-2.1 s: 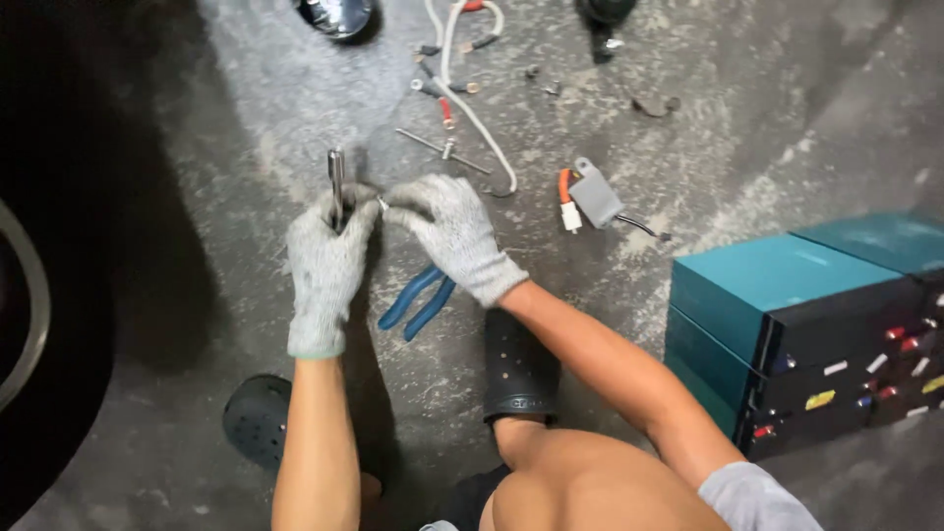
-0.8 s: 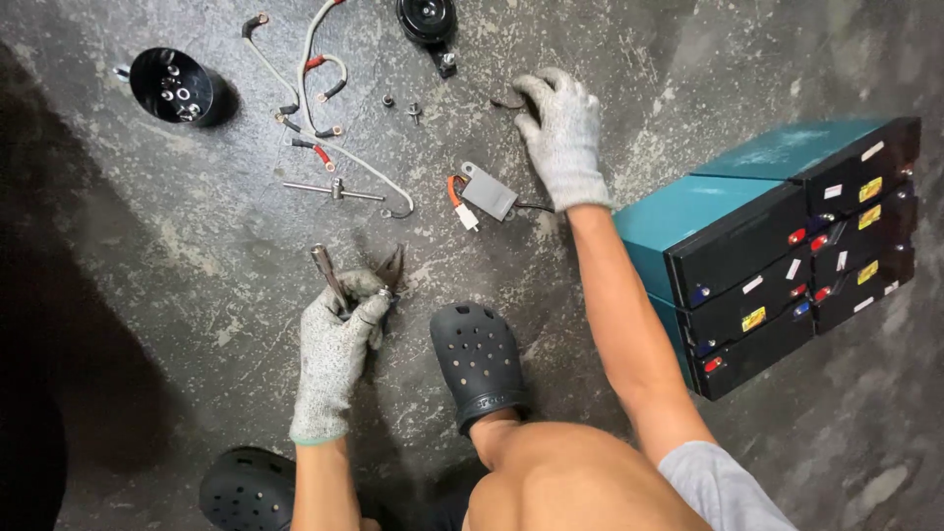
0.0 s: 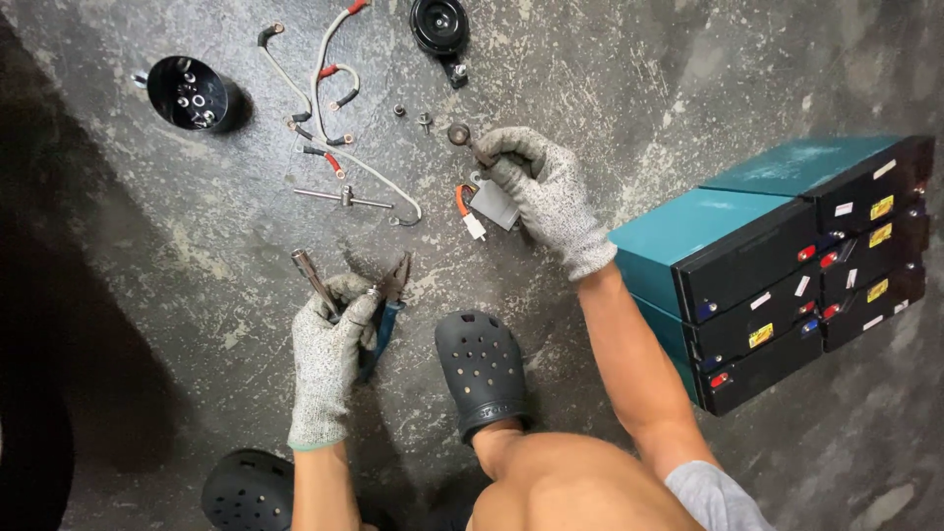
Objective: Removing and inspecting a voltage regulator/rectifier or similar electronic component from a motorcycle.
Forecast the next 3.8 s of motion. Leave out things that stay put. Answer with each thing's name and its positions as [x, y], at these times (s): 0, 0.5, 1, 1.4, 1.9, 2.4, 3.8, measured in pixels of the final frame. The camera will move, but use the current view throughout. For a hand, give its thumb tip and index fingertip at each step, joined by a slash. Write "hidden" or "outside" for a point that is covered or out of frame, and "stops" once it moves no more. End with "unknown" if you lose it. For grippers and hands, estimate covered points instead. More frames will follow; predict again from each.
black-handled socket driver: [326, 299] [351, 293] [341, 296] [343, 297] [321, 328] [311, 338] [325, 314]
rusty bent metal bracket: [474, 146] [442, 176] [444, 187] [464, 172] [402, 273] [396, 284] [365, 275]
silver bolt with washer: [372, 292] [399, 296] [396, 298] [400, 298] [387, 316] [378, 306] [335, 308]
left hand: [372, 298]/[369, 289] [396, 299]/[394, 286] [392, 302]/[393, 282] [397, 303]/[399, 290] [384, 319]/[386, 307] [376, 320]/[362, 298] [323, 329]/[336, 282]
right hand: [490, 165]/[486, 148] [466, 214]/[459, 188] [466, 244]/[451, 215] [492, 225]/[468, 204] [430, 272]/[418, 258] [422, 284]/[408, 265] [482, 230]/[511, 171]

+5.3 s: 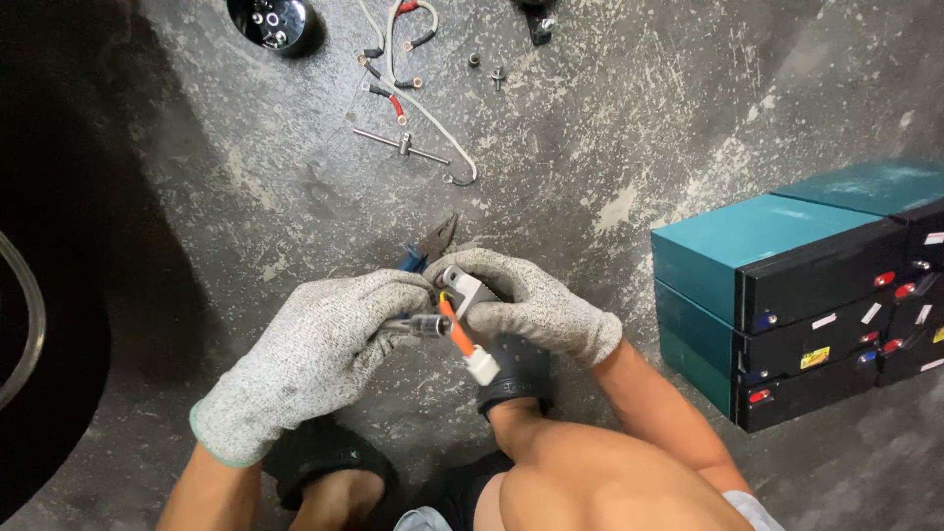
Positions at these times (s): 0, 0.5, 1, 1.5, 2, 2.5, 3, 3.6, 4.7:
gray finned regulator with wires: [475, 299] [449, 280] [450, 285] [451, 288] [447, 287] [450, 288] [477, 281] [489, 300] [500, 180]
black-handled socket driver: [395, 324] [363, 256] [391, 261] [389, 268] [384, 297] [379, 294] [382, 280] [397, 299] [352, 262]
silver bolt with washer: hidden [402, 288] [423, 272] [428, 270] [430, 281] [432, 282] [447, 277] [463, 300] [496, 161]
left hand: [401, 339]/[426, 297] [389, 295]/[391, 267] [413, 286]/[416, 241] [421, 286]/[408, 240] [423, 295]/[415, 260] [428, 299]/[425, 266] [425, 289]/[433, 272] [440, 302]/[443, 281] [378, 264]/[369, 188]
right hand: [469, 323]/[436, 277] [428, 307]/[427, 247] [422, 309]/[427, 246] [426, 311]/[432, 248] [443, 312]/[446, 216] [464, 294]/[434, 227] [457, 289]/[462, 232] [480, 299]/[462, 265] [499, 165]/[505, 145]

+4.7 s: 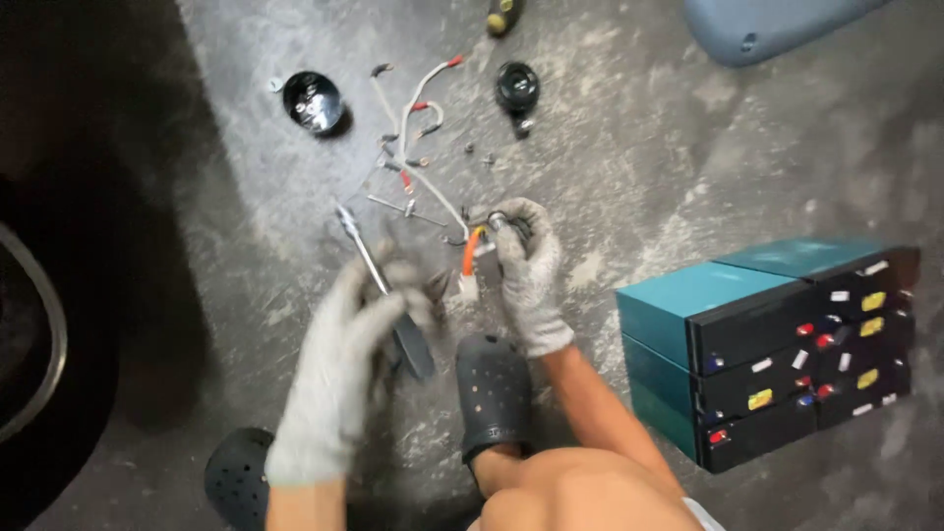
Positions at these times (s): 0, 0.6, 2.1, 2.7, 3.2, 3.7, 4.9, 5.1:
gray finned regulator with wires: [501, 236] [491, 217] [461, 188] [434, 200] [431, 211] [440, 211] [438, 224] [439, 225]
black-handled socket driver: [386, 294] [458, 281] [379, 244] [405, 270] [403, 274] [415, 277] [409, 288] [410, 291]
left hand: [409, 294]/[402, 237] [461, 295]/[476, 277] [336, 264]/[382, 303] [408, 321]/[378, 294] [399, 333]/[371, 287] [404, 324]/[377, 287] [386, 322]/[386, 302] [379, 323]/[384, 297]
right hand: [501, 224]/[504, 210] [491, 228]/[497, 190] [434, 188]/[470, 145] [443, 211]/[460, 153] [425, 222]/[448, 172] [435, 230]/[463, 180] [437, 238]/[457, 192] [439, 243]/[459, 195]

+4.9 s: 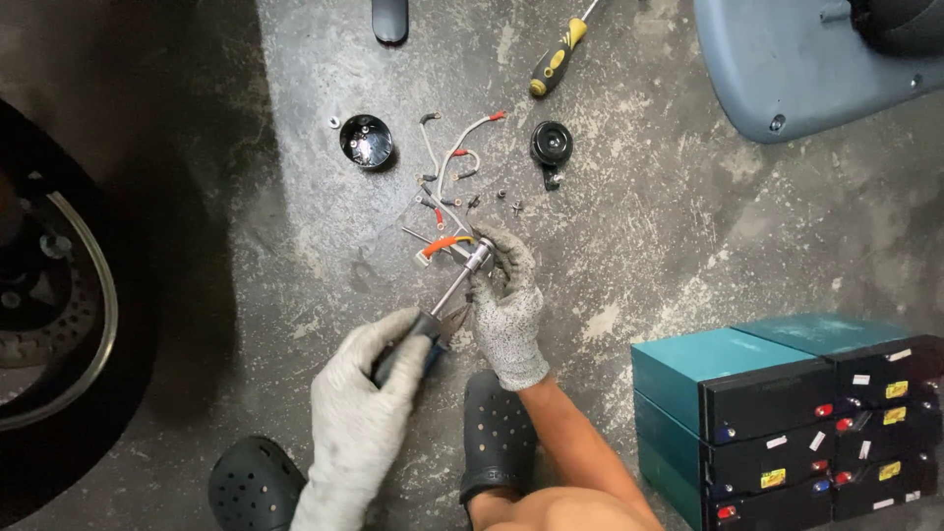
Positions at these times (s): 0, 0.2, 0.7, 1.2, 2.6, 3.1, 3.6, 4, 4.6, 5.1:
gray finned regulator with wires: [472, 258] [473, 259] [474, 261] [475, 262] [359, 453] hidden hidden hidden hidden hidden
black-handled socket driver: [434, 316] [435, 318] [430, 319] [441, 324] [328, 327] [263, 371] stops
left hand: [415, 342]/[416, 324] [413, 341]/[417, 318] [403, 340]/[415, 321] [395, 335]/[444, 341] [300, 399]/[235, 325] unknown
right hand: [469, 271]/[493, 232] [470, 276]/[494, 234] [471, 277]/[494, 237] [474, 278]/[496, 237] [396, 463]/[377, 288] unknown

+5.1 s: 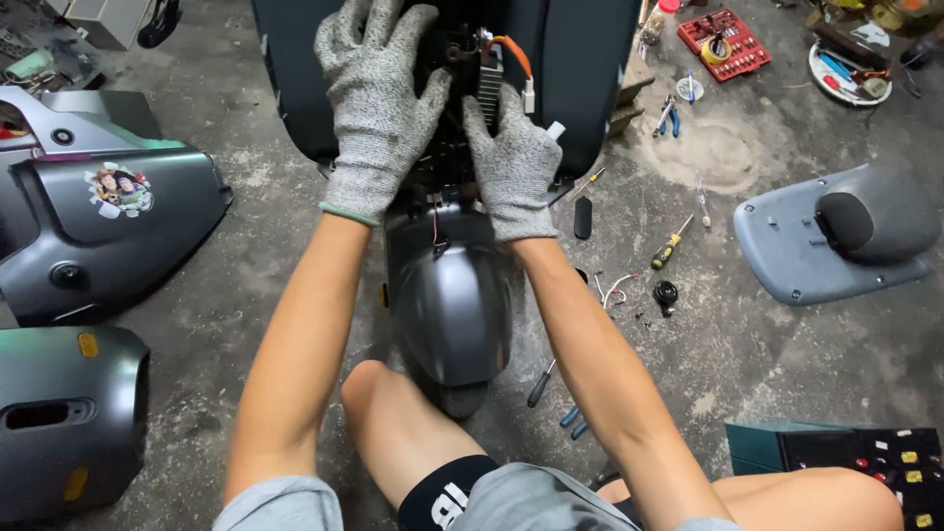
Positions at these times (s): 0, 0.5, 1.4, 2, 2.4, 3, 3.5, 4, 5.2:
gray finned regulator with wires: [490, 89] [488, 90] [540, 233] [566, 257] [590, 267] [632, 321] [651, 336] [755, 313] [674, 384]
rusty bent metal bracket: [459, 52] [457, 58] hidden hidden hidden [563, 332] [586, 357] [692, 328] hidden
silver bolt with washer: [484, 37] [481, 41] [471, 246] [494, 254] [520, 268] [568, 345] [588, 365] [707, 340] hidden
left hand: [436, 76]/[424, 12] [437, 82]/[420, 17] [471, 268]/[476, 246] [489, 282]/[498, 258] [523, 285]/[525, 263] [559, 335]/[583, 291] [615, 332]/[637, 297] [718, 320]/[738, 297] [700, 330]/[697, 310]
right hand: [470, 101]/[502, 84] [468, 107]/[500, 89] [541, 267]/[557, 251] [555, 290]/[584, 278] [581, 296]/[610, 294] [598, 303]/[633, 301] [584, 284]/[605, 279] [711, 313]/[765, 302] [701, 366]/[668, 354]

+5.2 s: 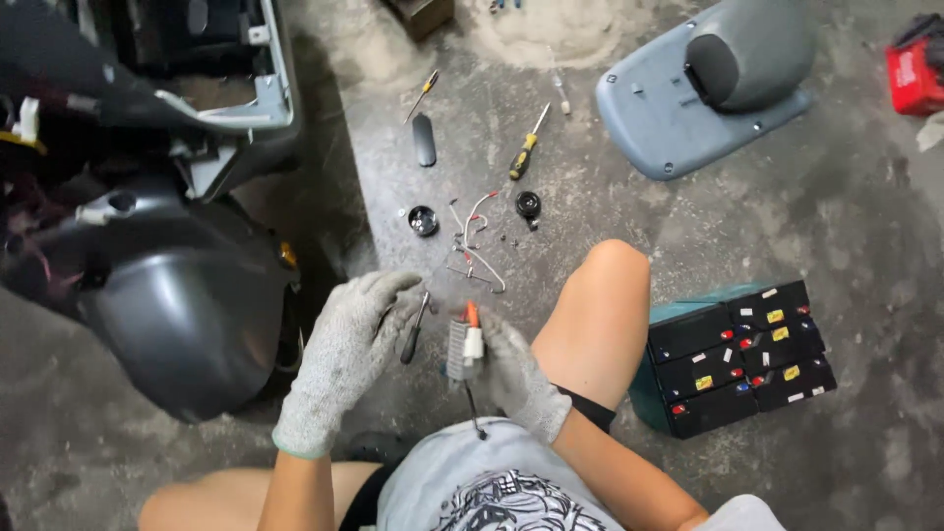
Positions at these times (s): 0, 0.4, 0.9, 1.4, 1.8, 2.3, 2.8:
gray finned regulator with wires: [463, 347] [494, 360] outside hidden hidden outside outside
left hand: [413, 307]/[414, 278] [426, 338]/[432, 318] unknown
right hand: [484, 322]/[463, 309] [521, 344]/[500, 335] unknown

